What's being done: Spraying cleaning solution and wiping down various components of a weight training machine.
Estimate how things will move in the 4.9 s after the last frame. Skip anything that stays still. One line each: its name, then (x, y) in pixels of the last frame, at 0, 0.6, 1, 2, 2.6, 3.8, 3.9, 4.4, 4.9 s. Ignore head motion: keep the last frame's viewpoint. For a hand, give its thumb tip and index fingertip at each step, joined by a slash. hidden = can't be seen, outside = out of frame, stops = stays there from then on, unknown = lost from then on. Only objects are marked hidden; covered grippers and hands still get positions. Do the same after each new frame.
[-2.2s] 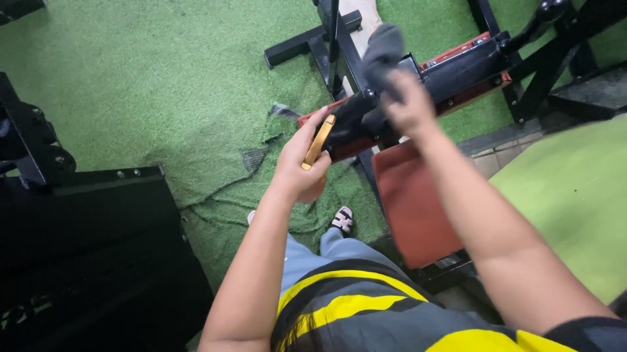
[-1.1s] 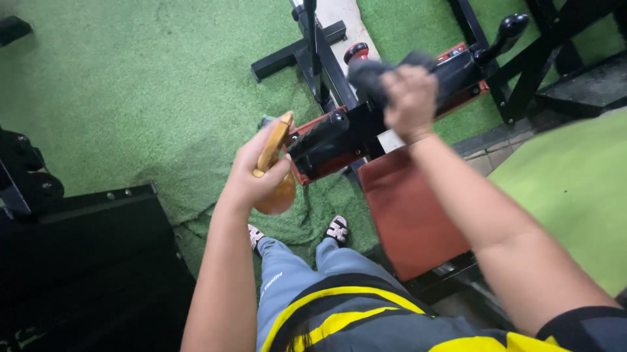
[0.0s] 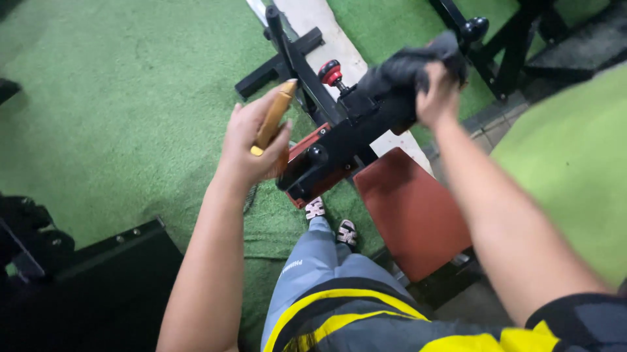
gold spray bottle: (274, 137) (325, 94) (344, 97) (373, 88) (362, 85) (334, 84) (332, 79) (334, 89) (249, 87)
dark gray cleaning cloth: (411, 68) (381, 105) (456, 81) (467, 29) (451, 5) (368, 103) (368, 96) (419, 60) (364, 108)
left hand: (288, 129)/(287, 88) (335, 99)/(354, 63) (360, 97)/(381, 61) (389, 86)/(411, 53) (380, 86)/(395, 53) (349, 85)/(352, 47) (347, 78)/(350, 39) (350, 87)/(352, 48) (260, 69)/(242, 24)
right hand: (416, 91)/(423, 73) (362, 145)/(375, 127) (471, 81)/(488, 73) (462, 48)/(482, 27) (446, 26)/outside (359, 135)/(364, 109) (368, 121)/(376, 99) (423, 83)/(442, 74) (350, 145)/(366, 134)

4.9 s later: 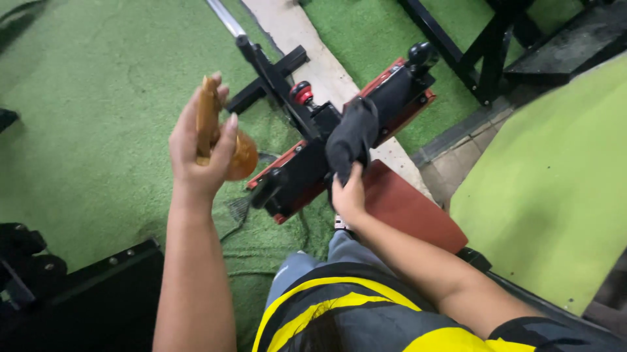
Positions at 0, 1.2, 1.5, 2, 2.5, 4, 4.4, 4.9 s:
gold spray bottle: (223, 142) (184, 245) (188, 234) (192, 230) (200, 217) (220, 160) (233, 158) (236, 158)
dark gray cleaning cloth: (352, 137) (257, 155) (245, 192) (258, 171) (281, 156) (299, 88) (285, 117) (299, 132)
left hand: (234, 123)/(212, 82) (196, 235)/(176, 211) (198, 226)/(178, 205) (199, 218)/(179, 199) (206, 202)/(185, 184) (229, 149)/(209, 123) (240, 146)/(219, 124) (243, 145)/(221, 125)
right hand: (339, 174)/(355, 162) (280, 158)/(267, 146) (250, 190)/(238, 185) (272, 166)/(259, 162) (287, 150)/(276, 145) (298, 84)/(312, 70) (305, 127)/(288, 104) (316, 160)/(298, 142)

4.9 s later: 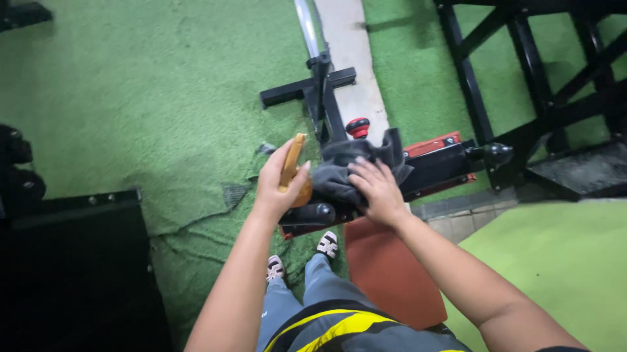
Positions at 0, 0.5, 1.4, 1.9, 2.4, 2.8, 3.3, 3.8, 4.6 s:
gold spray bottle: (296, 176) (296, 177) (262, 175) (194, 139) (146, 93) (151, 52) outside outside outside
dark gray cleaning cloth: (355, 168) (420, 132) (403, 146) (371, 80) (334, 53) (350, 62) (315, 54) (350, 56) (338, 92)
left hand: (308, 167)/(294, 140) (307, 168)/(296, 140) (270, 163)/(260, 137) (205, 128)/(202, 100) (162, 94)/(166, 68) (168, 58)/(177, 32) outside outside (322, 4)/(343, 5)
right hand: (359, 200)/(351, 179) (417, 139)/(424, 125) (398, 136)/(404, 135) (376, 64)/(385, 56) (352, 34)/(365, 25) (358, 44)/(372, 45) (316, 55)/(328, 50) (352, 57)/(359, 72) (344, 104)/(350, 99)

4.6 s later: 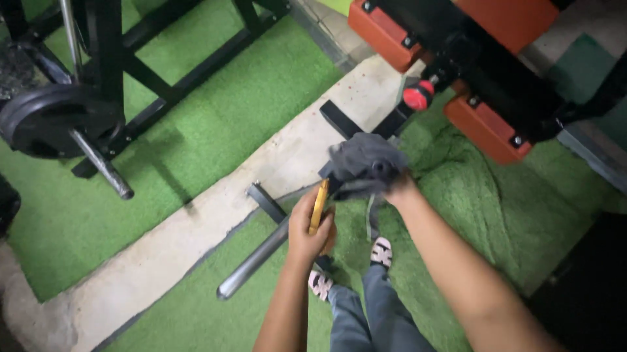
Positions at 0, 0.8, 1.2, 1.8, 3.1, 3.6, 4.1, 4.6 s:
gold spray bottle: (321, 217) (351, 190) (345, 201) (348, 272) (479, 248) (465, 245) (527, 270) outside
dark gray cleaning cloth: (364, 163) (369, 169) (372, 159) (547, 282) (494, 274) (476, 267) (532, 269) outside
black cylindrical end cap: (380, 169) (380, 169) (380, 169) (380, 169) (380, 169) (469, 238) (530, 247) outside
left hand: (332, 212)/(323, 187) (359, 180)/(340, 155) (351, 194)/(332, 167) (353, 271)/(356, 250) (478, 252)/(489, 237) (466, 248)/(473, 236) (524, 271)/(544, 256) outside
right hand: (379, 148)/(366, 146) (386, 155)/(376, 154) (398, 147)/(387, 145) (551, 278)/(575, 270) (483, 255)/(486, 254) (471, 246)/(477, 243) (529, 254)/(534, 243) outside

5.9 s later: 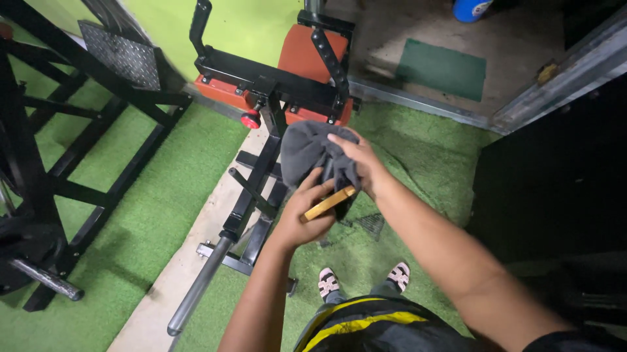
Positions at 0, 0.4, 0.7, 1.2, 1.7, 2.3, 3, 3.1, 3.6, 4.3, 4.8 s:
gold spray bottle: (326, 209) (329, 211) (330, 207) (332, 206) (338, 203) (340, 205) (331, 186) (335, 183) (338, 187) (338, 178) (333, 187)
dark gray cleaning cloth: (316, 154) (333, 158) (326, 155) (341, 164) (351, 163) (347, 158) (361, 154) (354, 151) (366, 164) (366, 178) (377, 129)
black cylindrical end cap: hidden (338, 167) (334, 165) hidden hidden hidden (324, 141) (335, 143) (336, 144) (341, 143) (354, 151)
left hand: (329, 216)/(332, 184) (330, 204)/(335, 187) (333, 195)/(333, 179) (328, 187)/(326, 171) (339, 184)/(336, 164) (356, 198)/(348, 188) (342, 175)/(335, 171) (345, 178)/(339, 173) (349, 179)/(348, 165) (351, 178)/(341, 173) (353, 190)/(353, 176)
right hand: (330, 139)/(328, 135) (345, 148)/(342, 130) (344, 151)/(342, 131) (355, 166)/(350, 137) (355, 142)/(357, 132) (354, 154)/(355, 130) (372, 142)/(365, 134) (366, 156)/(365, 137) (359, 155)/(364, 131) (370, 154)/(360, 152) (370, 142)/(382, 111)

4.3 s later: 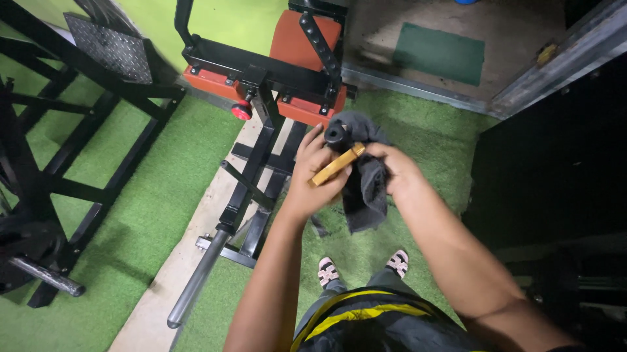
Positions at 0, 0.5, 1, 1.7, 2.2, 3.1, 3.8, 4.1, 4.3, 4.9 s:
gold spray bottle: (334, 172) (329, 182) (345, 195) (330, 204) (342, 210) (292, 231) (233, 255) (235, 229) (244, 221) (246, 193)
dark gray cleaning cloth: (363, 171) (373, 121) (361, 128) (389, 112) (340, 145) (307, 174) (234, 187) (241, 177) (249, 176) (282, 175)
black cylindrical end cap: (336, 136) (349, 144) (346, 144) (341, 143) (326, 160) (304, 186) (214, 221) (217, 203) (227, 192) (229, 167)
left hand: (347, 172)/(337, 167) (349, 184)/(349, 170) (345, 165)/(350, 150) (333, 183)/(341, 162) (347, 186)/(353, 170) (294, 214)/(294, 193) (239, 246)/(227, 230) (240, 220)/(231, 210) (248, 210)/(239, 202) (256, 181)/(245, 173)
right hand: (367, 146)/(357, 144) (366, 134)/(378, 101) (361, 146)/(369, 103) (404, 105)/(397, 99) (351, 137)/(348, 127) (315, 171)/(307, 163) (233, 185)/(229, 172) (237, 153)/(232, 162) (261, 168)/(256, 168) (280, 170)/(277, 164)

